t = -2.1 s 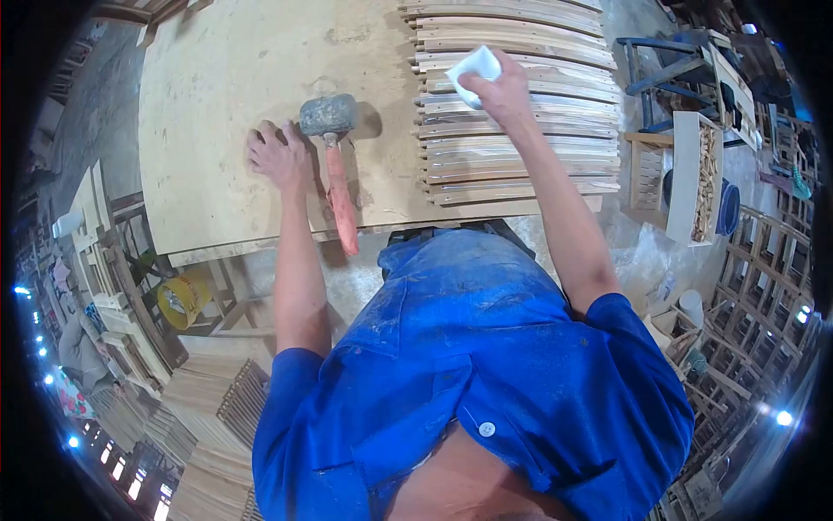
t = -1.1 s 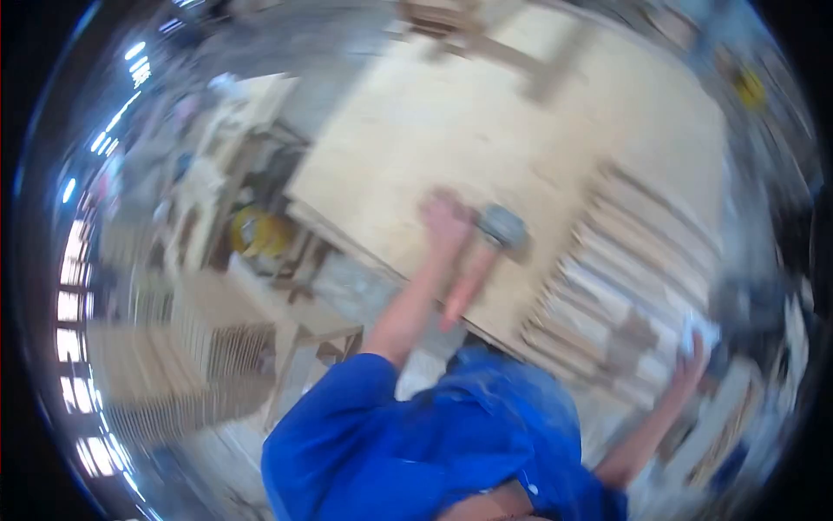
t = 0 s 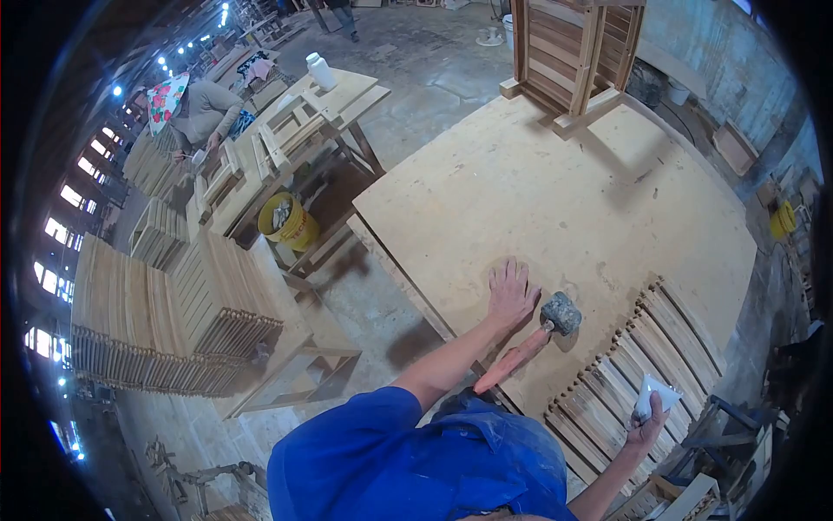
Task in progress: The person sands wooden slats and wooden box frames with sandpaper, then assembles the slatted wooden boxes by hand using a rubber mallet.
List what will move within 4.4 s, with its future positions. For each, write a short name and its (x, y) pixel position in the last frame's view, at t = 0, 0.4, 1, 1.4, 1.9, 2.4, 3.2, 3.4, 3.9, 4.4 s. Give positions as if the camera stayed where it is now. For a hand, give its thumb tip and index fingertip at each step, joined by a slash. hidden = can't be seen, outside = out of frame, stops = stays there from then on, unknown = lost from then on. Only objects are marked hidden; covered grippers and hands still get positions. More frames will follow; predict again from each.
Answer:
white plastic glue pouch: (653, 399) (654, 397) (671, 375) (643, 342) (676, 392) (695, 422) (683, 395) (698, 420) (665, 355) (688, 386)
right hand: (657, 393)/(661, 389) (659, 390)/(662, 388) (665, 371)/(672, 369) (636, 342)/(647, 334) (671, 390)/(679, 384) (693, 416)/(696, 415) (680, 392)/(688, 387) (696, 415)/(702, 415) (661, 355)/(668, 349) (684, 382)/(693, 378)

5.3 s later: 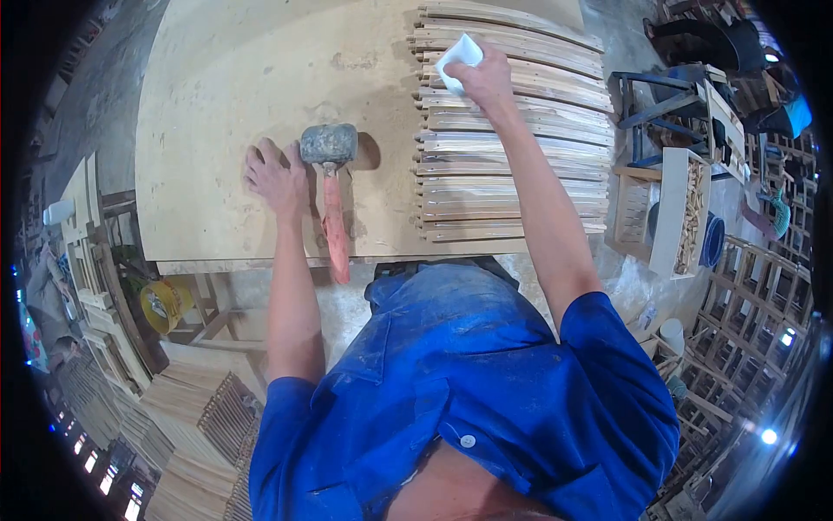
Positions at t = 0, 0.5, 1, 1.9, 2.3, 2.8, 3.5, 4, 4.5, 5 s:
white plastic glue pouch: (459, 63) (603, 93) (574, 86) (544, 90) (588, 103) (562, 226) (585, 378) (544, 409) (488, 439) (485, 455)
left hand: (295, 146)/(266, 139) (294, 146)/(266, 138) (292, 146)/(266, 139) (264, 162)/(241, 163) (271, 158)/(245, 158) (279, 159)/(251, 157) (455, 322)/(434, 295) (371, 348)/(362, 323) (311, 362)/(297, 349) (396, 344)/(377, 318)
right hand: (453, 67)/(465, 51) (594, 92)/(602, 85) (562, 83)/(570, 75) (533, 90)/(540, 78) (586, 98)/(595, 77) (553, 228)/(565, 203) (590, 385)/(589, 356) (550, 418)/(549, 392) (498, 446)/(494, 424) (493, 468)/(492, 438)

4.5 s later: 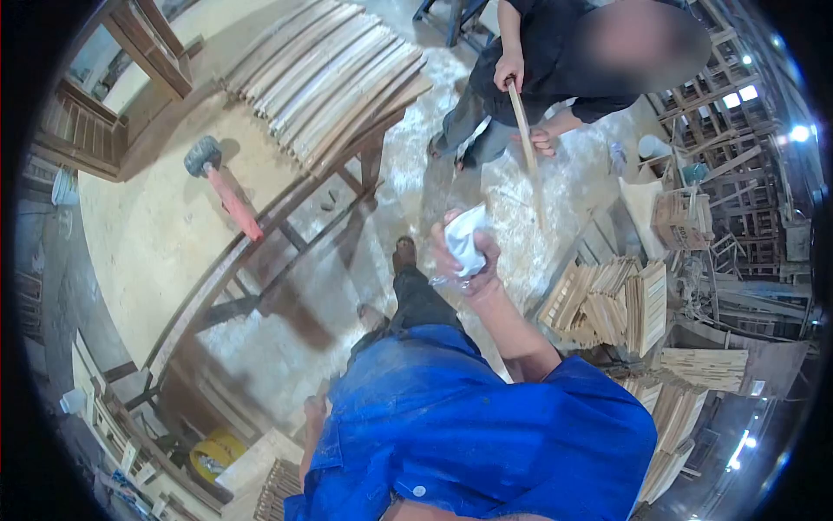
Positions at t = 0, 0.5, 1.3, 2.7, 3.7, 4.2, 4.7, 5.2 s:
white plastic glue pouch: (465, 240) (456, 235) (411, 101) (459, 93) (362, 91) (280, 128) (329, 100) (286, 65)
left hand: (326, 386)/(311, 386) (318, 245)/(278, 224) (169, 128)/(143, 131) (305, 129)/(271, 89) (272, 161)/(260, 165) (194, 203)/(181, 213) (202, 203)/(184, 208) (176, 168)/(164, 177)
right hand: (485, 236)/(450, 217) (479, 237)/(440, 208) (420, 93)/(403, 85) (461, 84)/(445, 82) (350, 90)/(358, 84) (272, 133)/(279, 123) (319, 103)/(325, 95) (272, 65)/(286, 58)

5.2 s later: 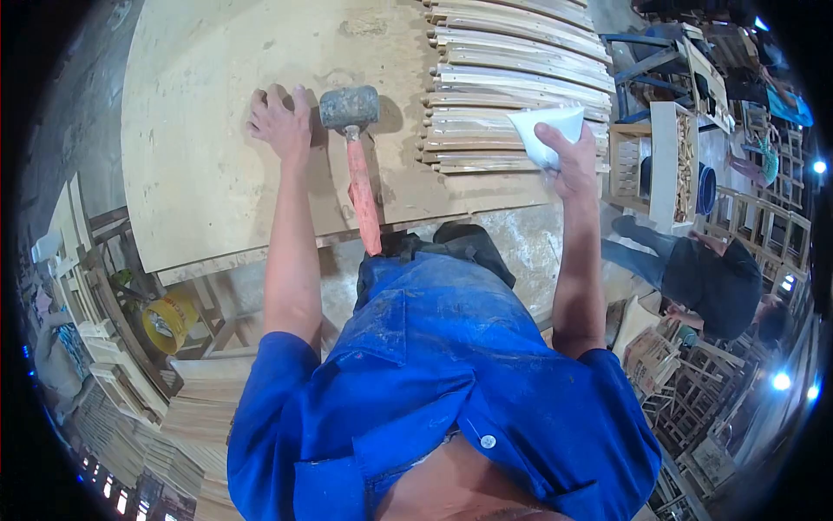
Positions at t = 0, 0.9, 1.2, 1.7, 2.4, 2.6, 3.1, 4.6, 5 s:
white plastic glue pouch: (548, 135) outside (523, 5) (617, 38) outside (564, 11) (580, 16) outside outside
right hand: (539, 125)/(549, 114) outside (515, 7)/outside (607, 34)/(611, 32) outside (556, 9)/(562, 4) (569, 10)/(574, 9) outside outside

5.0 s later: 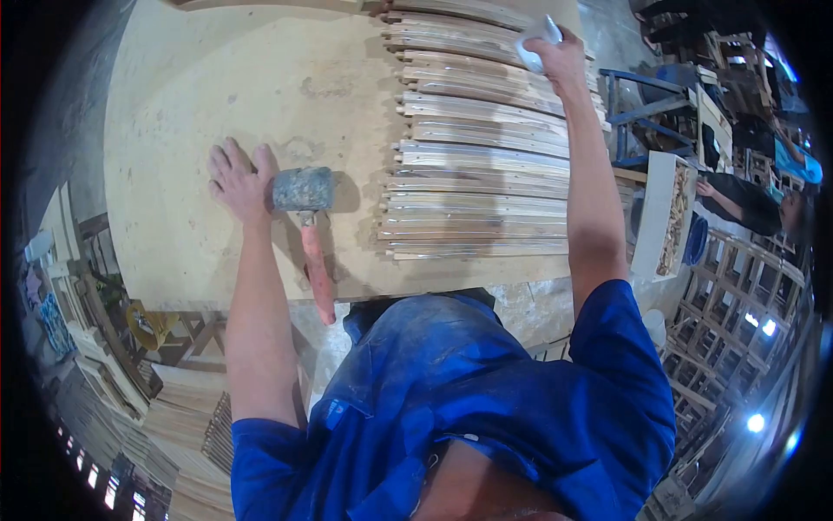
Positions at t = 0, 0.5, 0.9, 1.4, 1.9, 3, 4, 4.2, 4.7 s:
white plastic glue pouch: (538, 43) (599, 68) (437, 11) (578, 49) (555, 33) (595, 53) (604, 45) (616, 53) outside
right hand: (528, 42)/(540, 30) (586, 60)/(594, 55) (430, 13)/outside (567, 47)/(574, 38) (540, 27)/(547, 20) (580, 46)/(589, 40) (594, 40)/(606, 35) (607, 46)/(612, 44) outside

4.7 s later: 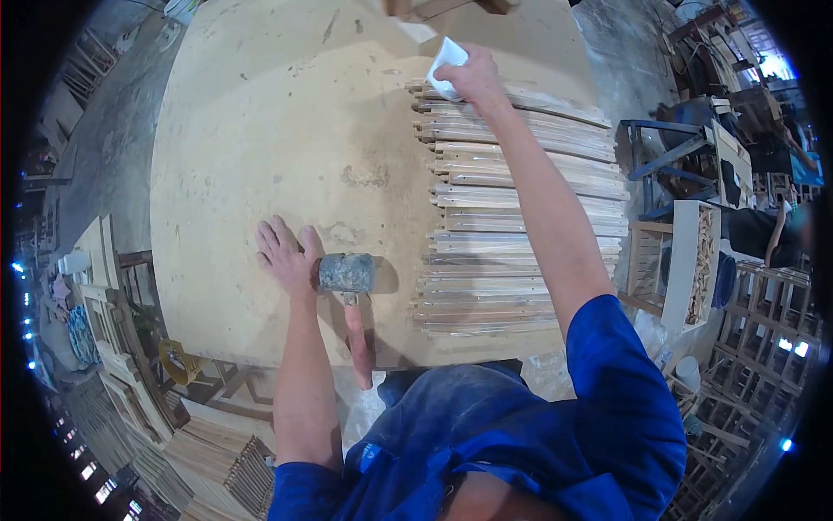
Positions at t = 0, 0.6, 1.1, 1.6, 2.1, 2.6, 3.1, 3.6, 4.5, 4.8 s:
white plastic glue pouch: (446, 68) (612, 104) (656, 191) (598, 410) (594, 426) (596, 432) (576, 450) (368, 487) (289, 495) (291, 484)
left hand: (307, 230)/(274, 218) (308, 230)/(274, 218) (311, 228)/(279, 219) (308, 230)/(276, 216) (422, 337)/(418, 315) (554, 396)/(555, 377) (562, 469)/(565, 462) (372, 508)/(370, 507) (285, 496)/(288, 495) (287, 486)/(290, 488)
right hand: (440, 72)/(451, 56) (603, 103)/(609, 94) (656, 195)/(657, 187) (607, 413)/(600, 399) (606, 431)/(605, 414) (604, 436)/(602, 421) (581, 446)/(571, 428) (386, 481)/(371, 464) (292, 446)/(292, 435) (280, 438)/(282, 427)

